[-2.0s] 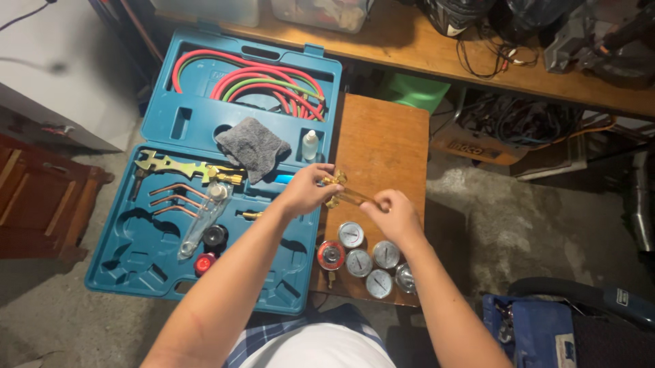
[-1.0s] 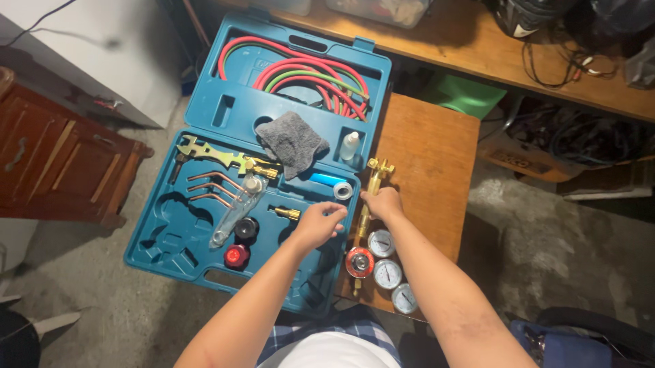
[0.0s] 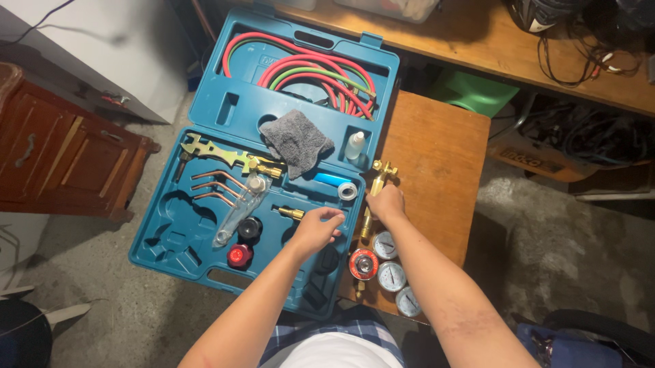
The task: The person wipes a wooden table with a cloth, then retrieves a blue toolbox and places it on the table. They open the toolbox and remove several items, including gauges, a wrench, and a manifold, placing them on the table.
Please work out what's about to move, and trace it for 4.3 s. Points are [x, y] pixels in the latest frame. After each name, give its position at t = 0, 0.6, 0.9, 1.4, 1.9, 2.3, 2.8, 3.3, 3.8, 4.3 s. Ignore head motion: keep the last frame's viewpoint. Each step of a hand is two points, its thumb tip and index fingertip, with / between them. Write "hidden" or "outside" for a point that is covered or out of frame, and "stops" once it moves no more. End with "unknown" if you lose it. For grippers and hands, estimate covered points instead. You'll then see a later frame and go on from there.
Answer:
spark lighter in clear plastic wrap: [241, 210] [241, 210] [241, 210] [241, 210] [241, 210] [241, 210] [241, 208] [227, 208] [227, 208] [225, 215]
left hand: [342, 217]/[343, 215] [340, 219]/[339, 215] [339, 218]/[338, 214] [337, 219]/[336, 215] [324, 220]/[323, 214] [275, 225]/[273, 213] [224, 235]/[219, 220] [209, 229]/[206, 210] [207, 226]/[206, 206] [210, 198]/[209, 184]
right hand: [367, 194]/[376, 202] [368, 196]/[380, 199] [369, 196]/[382, 197] [368, 199]/[382, 199] [372, 198]/[392, 196] [364, 194]/[377, 195] [305, 220]/[317, 213] [293, 222]/[308, 216] [269, 208]/[282, 200] [252, 198]/[264, 189]

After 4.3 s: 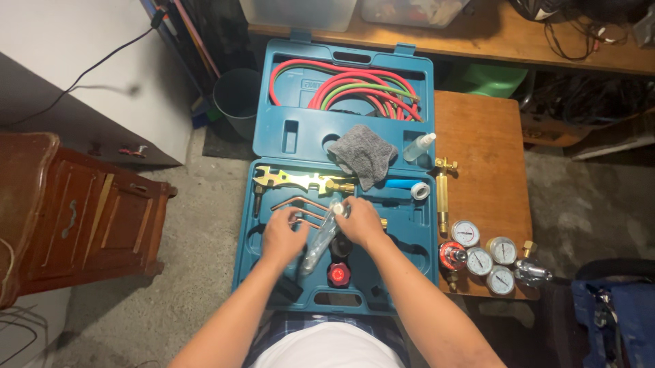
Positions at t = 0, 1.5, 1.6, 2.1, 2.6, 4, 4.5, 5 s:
flat multi-size wrench: [300, 181] [299, 187] [298, 192] [306, 214] [346, 233] [500, 203] [476, 197] [469, 202]
spark lighter in clear plastic wrap: [323, 236] [320, 233] [318, 234] [311, 241] stops
left hand: [306, 223]/[298, 210] [293, 200]/[289, 202] [292, 204]/[288, 207] [312, 226]/[302, 219] [359, 233]/[340, 227] [465, 241]/[454, 245] [454, 232]/[446, 238] [452, 231]/[444, 238]
right hand: [338, 216]/[345, 205] [344, 213]/[352, 204] [340, 213]/[349, 205] [321, 234]/[324, 225] [347, 250]/[339, 237] [501, 213]/[496, 211] [476, 205]/[472, 203] [471, 211]/[470, 208]

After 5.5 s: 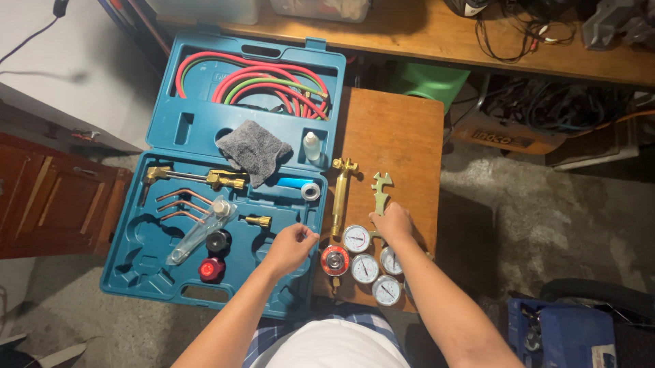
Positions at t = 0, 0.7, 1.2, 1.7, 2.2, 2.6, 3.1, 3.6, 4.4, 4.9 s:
left hand: [317, 236]/[311, 242] [313, 236]/[307, 243] [310, 236]/[305, 242] [301, 240]/[295, 245] [239, 238]/[237, 237] [191, 244]/[185, 234] [173, 253]/[169, 233] [167, 251]/[163, 228] [173, 258]/[176, 240] [180, 273]/[188, 260]
right hand: [372, 215]/[386, 216] [376, 214]/[386, 216] [378, 213]/[388, 213] [380, 212]/[390, 214] [368, 197]/[381, 198] [322, 206]/[332, 206] [258, 234]/[267, 217] [243, 227]/[250, 210] [201, 248]/[209, 228] [181, 277]/[197, 254]

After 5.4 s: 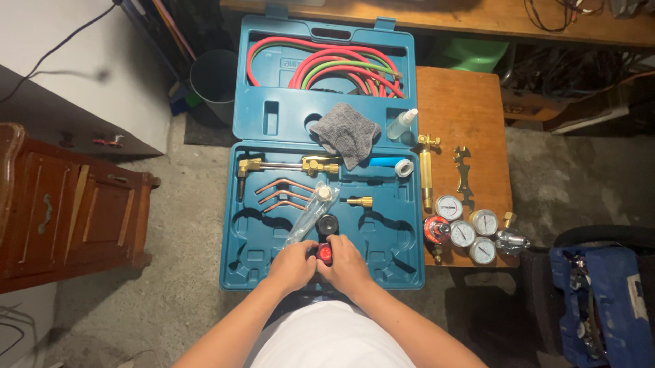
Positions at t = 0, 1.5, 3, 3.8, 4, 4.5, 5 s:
red regulator knob: [324, 252] [390, 238] [451, 182] stops
left hand: [314, 258]/[316, 245] [392, 253]/[387, 244] [411, 237]/[397, 225] [412, 235]/[399, 224] [411, 234]/[398, 223] [409, 231]/[396, 220] [391, 226]/[377, 211]
right hand: [318, 262]/[328, 239] [393, 252]/[405, 226] [456, 190]/[463, 171] [452, 192]/[460, 170] [452, 193]/[460, 169] [453, 193]/[462, 168] [453, 183]/[468, 159]

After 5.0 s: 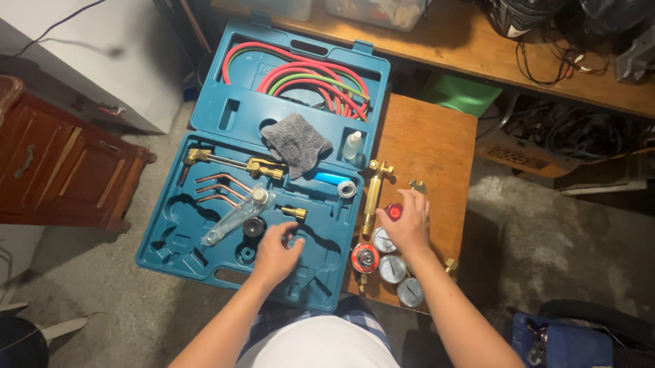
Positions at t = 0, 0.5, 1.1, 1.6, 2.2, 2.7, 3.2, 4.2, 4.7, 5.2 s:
black regulator knob: [254, 227] [254, 227] [249, 226] [242, 223] [292, 221] [382, 203] [406, 185] [398, 186] stops
left hand: [303, 242]/[295, 223] [252, 253]/[227, 211] [239, 261]/[229, 208] [230, 258]/[232, 208] [240, 259]/[231, 209] [289, 269]/[285, 216] [285, 256]/[292, 222] [295, 262]/[292, 219] [301, 265]/[292, 220] [301, 265]/[291, 220]
right hand: [380, 212]/[399, 191] [274, 246]/[282, 213] [243, 243]/[250, 215] [231, 237]/[244, 217] [278, 231]/[290, 209] [369, 209]/[384, 191] [397, 193]/[408, 177] [389, 195]/[402, 179] [388, 196]/[404, 179] [387, 187]/[408, 169]

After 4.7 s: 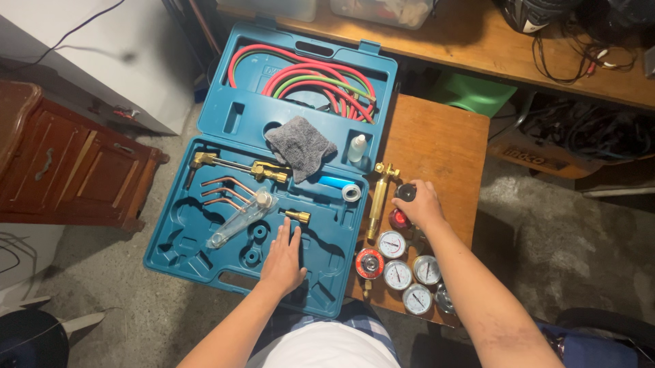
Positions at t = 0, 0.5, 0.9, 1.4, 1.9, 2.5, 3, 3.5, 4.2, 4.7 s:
brass and steel cutting torch attachment: [241, 166] [241, 166] [241, 166] [241, 166] [236, 165] [228, 164] [228, 169] [235, 200] [341, 239] [437, 237]
left hand: [304, 272]/[296, 227] [305, 272]/[295, 227] [304, 270]/[295, 229] [255, 237]/[239, 209] [240, 243]/[227, 193] [242, 243]/[236, 194] [235, 189]/[237, 183] [233, 192]/[245, 192] [342, 241]/[352, 240] [444, 243]/[448, 247]
right hand: [395, 202]/[412, 184] [394, 193]/[416, 174] [368, 197]/[385, 177] [300, 210]/[309, 191] [274, 186]/[272, 172] [258, 174]/[263, 170] [250, 185]/[258, 183] [241, 246]/[252, 238] [331, 273]/[331, 270] [432, 256]/[429, 256]

